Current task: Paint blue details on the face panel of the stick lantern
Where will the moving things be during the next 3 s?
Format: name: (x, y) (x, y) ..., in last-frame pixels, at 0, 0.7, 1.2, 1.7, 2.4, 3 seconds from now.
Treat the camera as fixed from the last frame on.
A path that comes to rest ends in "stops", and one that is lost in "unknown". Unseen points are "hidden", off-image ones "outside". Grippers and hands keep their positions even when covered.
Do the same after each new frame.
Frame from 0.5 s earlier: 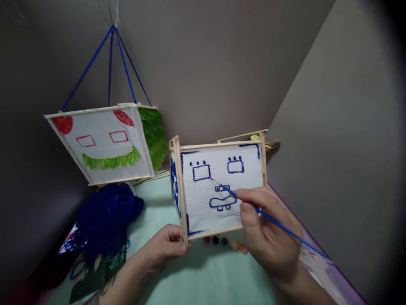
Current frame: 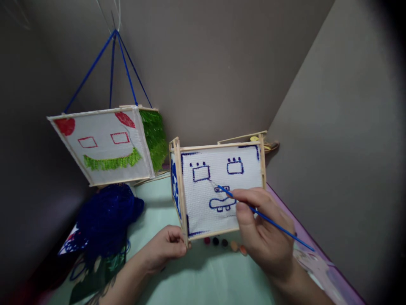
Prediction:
blue paintbrush: (262, 215) (259, 214) (257, 215) (256, 213) (256, 213) (254, 216)

